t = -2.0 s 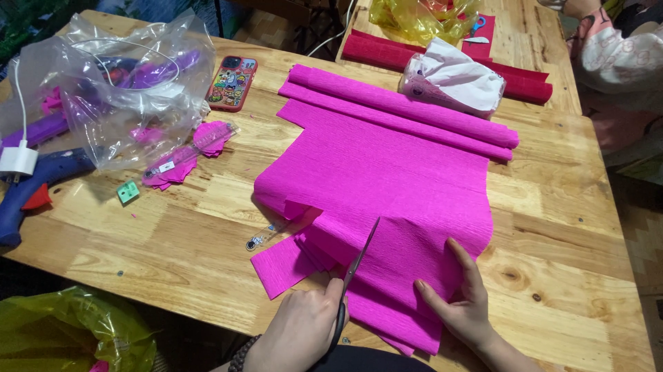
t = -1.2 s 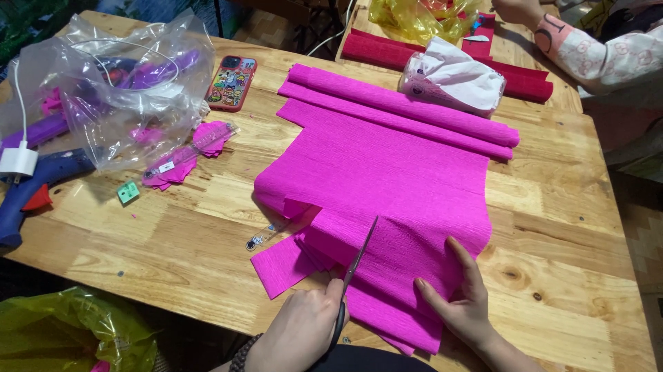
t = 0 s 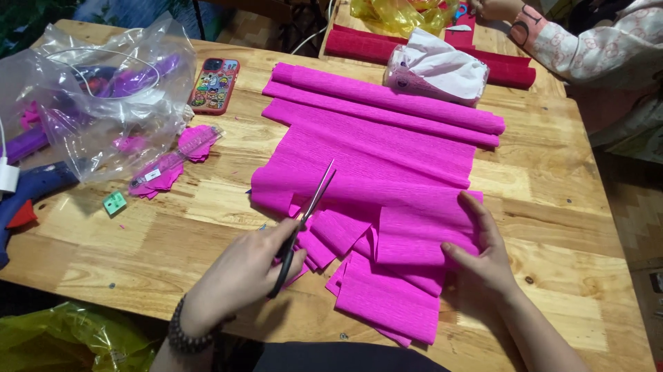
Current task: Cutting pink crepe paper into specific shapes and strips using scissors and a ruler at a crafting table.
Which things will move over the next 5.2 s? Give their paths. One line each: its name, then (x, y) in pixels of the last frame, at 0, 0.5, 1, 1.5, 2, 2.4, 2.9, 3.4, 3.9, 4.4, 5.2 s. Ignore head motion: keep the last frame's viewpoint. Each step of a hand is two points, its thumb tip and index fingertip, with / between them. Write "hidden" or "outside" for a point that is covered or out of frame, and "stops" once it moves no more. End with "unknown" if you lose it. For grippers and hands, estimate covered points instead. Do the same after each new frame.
black-handled scissors: (301, 224) (340, 188) (348, 210) (356, 233) (374, 258) (328, 218) (308, 222) (315, 224) stops
large pink crepe paper sheet: (378, 176) (383, 173) (385, 167) (382, 161) (382, 149) (383, 152) (384, 167) stops
long pink crepe paper strip: (326, 238) (326, 238) (326, 238) (326, 238) (326, 238) (362, 282) (372, 269) (365, 268) (364, 269) (364, 271) (368, 273)
left hand: (303, 256)/(309, 224) (341, 219)/(339, 192) (332, 233)/(339, 211) (363, 270)/(371, 251) (372, 300)/(387, 286) (327, 251)/(337, 228) (292, 242)/(290, 233) (299, 240)/(305, 219) (299, 240)/(301, 225) (298, 242)/(300, 230) (297, 237)/(299, 230)
right hand: (444, 246)/(462, 196) (479, 232)/(487, 189) (462, 215)/(479, 189) (433, 232)/(426, 172) (380, 168)/(394, 160) (388, 187)/(400, 146) (395, 211)/(412, 177) (390, 225)/(404, 189) (386, 229)/(397, 191) stops

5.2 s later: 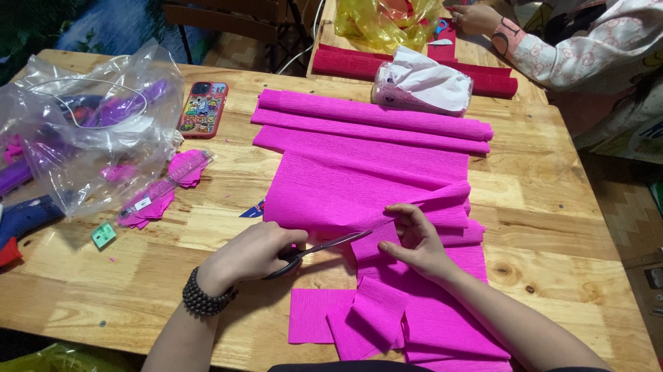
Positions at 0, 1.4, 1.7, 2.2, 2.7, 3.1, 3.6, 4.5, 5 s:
black-handled scissors: (313, 249) (322, 254) (327, 257) (326, 257) (330, 258) (325, 241) (333, 233) (322, 241) (302, 263)
long pink crepe paper strip: (368, 302) (376, 304) (374, 304) (375, 304) (379, 307) (381, 302) (377, 303) (374, 308) (366, 310)
left hand: (293, 262)/(295, 254) (307, 268)/(311, 256) (311, 276)/(315, 259) (312, 273)/(316, 259) (314, 270)/(314, 262) (313, 260)/(316, 245) (345, 266)/(341, 247) (306, 273)/(320, 247) (281, 285)/(285, 272)
right hand: (380, 246)/(390, 209) (376, 254)/(385, 214) (375, 257)/(383, 218) (373, 259)/(381, 219) (376, 260)/(378, 223) (380, 242)/(397, 199) (373, 261)/(395, 216) (377, 269)/(381, 275) (360, 284)/(366, 277)

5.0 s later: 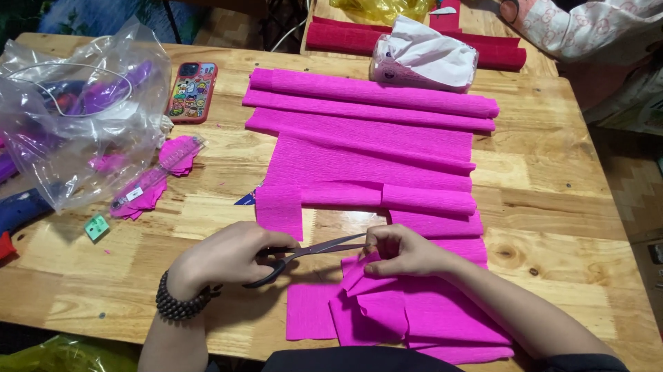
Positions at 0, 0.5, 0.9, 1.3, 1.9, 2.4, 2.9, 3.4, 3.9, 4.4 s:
black-handled scissors: (299, 252) (304, 254) (296, 264) (305, 270) (302, 271) (304, 269) (287, 224) (316, 198) (317, 189) (317, 189)
long pink crepe paper strip: (365, 304) (366, 306) (366, 310) (368, 313) (367, 314) (368, 313) (367, 311) (373, 278) (373, 280) (344, 314)
left hand: (278, 274)/(283, 261) (282, 268)/(294, 256) (263, 274)/(277, 268) (270, 278)/(281, 272) (272, 276)/(280, 274) (267, 278)/(272, 276) (265, 239)/(277, 228) (299, 209)/(305, 189) (361, 261)/(366, 244) (329, 286)/(350, 286)
right hand: (360, 272)/(366, 264) (361, 276)/(354, 270) (356, 277)/(351, 278) (360, 280)/(356, 282) (360, 281)/(361, 285) (359, 281)/(360, 285) (359, 271)/(350, 268) (407, 191)/(402, 161) (402, 212)/(394, 180) (409, 237)/(405, 198)

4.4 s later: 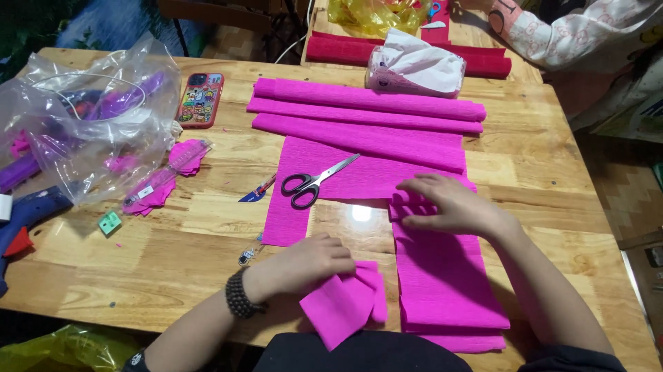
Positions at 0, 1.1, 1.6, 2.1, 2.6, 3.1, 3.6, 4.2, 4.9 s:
black-handled scissors: (315, 182) (315, 182) (315, 182) (315, 182) (304, 180) (258, 169) (250, 164) (300, 193) (319, 202)
large pink crepe paper sheet: (375, 160) (371, 151) (372, 153) (374, 151) (387, 139) (367, 58) (355, 109) (356, 94) (364, 102)
long pink crepe paper strip: (344, 300) (210, 179) (210, 179) (210, 179) (210, 179) (210, 179) (210, 179) (210, 179) (219, 184)
left hand: (329, 272)/(349, 271) (316, 219)/(315, 186) (317, 214)/(313, 183) (318, 209)/(315, 180) (306, 200)/(303, 194) (275, 177)/(273, 171) (294, 188)/(287, 182) (329, 222)/(333, 207) (238, 176)/(230, 161)
right hand: (402, 224)/(399, 189) (407, 227)/(407, 164) (441, 279)/(402, 206) (398, 214)/(403, 170) (421, 92)/(418, 89) (418, 50)/(412, 33) (369, 165)/(366, 143) (373, 133)/(373, 115) (375, 134)/(374, 120)

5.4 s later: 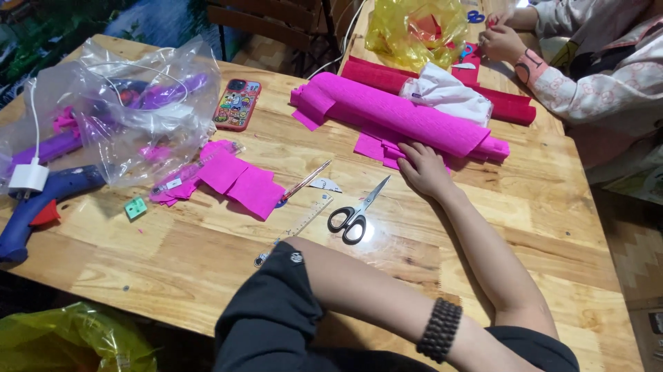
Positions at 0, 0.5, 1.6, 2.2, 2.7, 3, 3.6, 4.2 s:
long pink crepe paper strip: (241, 182) (241, 182) (307, 203) (318, 208) (324, 194) (325, 196) (328, 205) (261, 216)
clear plastic ruler: (304, 220) (304, 220) (304, 220) (306, 225) (308, 227) (297, 234) (302, 242) (310, 321)
right hand: (400, 160)/(399, 146) (401, 162)/(399, 147) (405, 180)/(402, 168) (400, 265)/(394, 247) (411, 244)/(406, 227) (437, 238)/(419, 231) (424, 241)/(416, 233) (428, 239)/(418, 228)

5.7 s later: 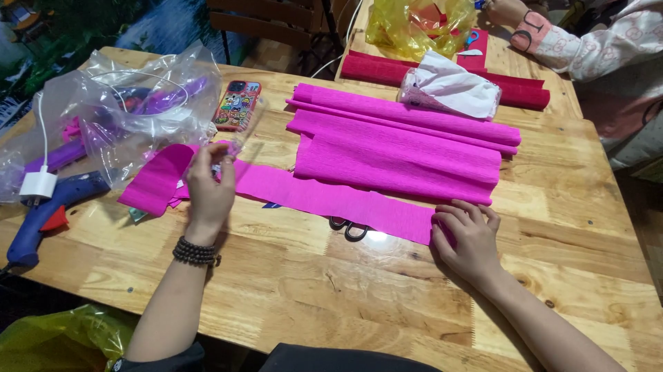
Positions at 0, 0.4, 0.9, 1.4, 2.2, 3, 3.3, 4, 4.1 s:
long pink crepe paper strip: (285, 188) (300, 190) (306, 194) (311, 196) (316, 197) (399, 220) (429, 221) (423, 222) (422, 222)
clear plastic ruler: (243, 129) (263, 155) stops
left hand: (227, 161)/(226, 146) (311, 199)/(310, 175) (316, 217)/(314, 185) (313, 218)/(314, 186) (321, 227)/(327, 194) (334, 247)/(347, 213) (337, 256)/(351, 221) (315, 245)/(321, 211) (306, 244)/(316, 211)
right hand: (438, 227)/(433, 220) (416, 246)/(416, 222) (433, 270)/(437, 228) (446, 270)/(446, 229) (463, 268)/(461, 232) (488, 245)/(503, 216) (525, 238)/(540, 218) (463, 257)/(471, 224) (466, 258)/(472, 225)

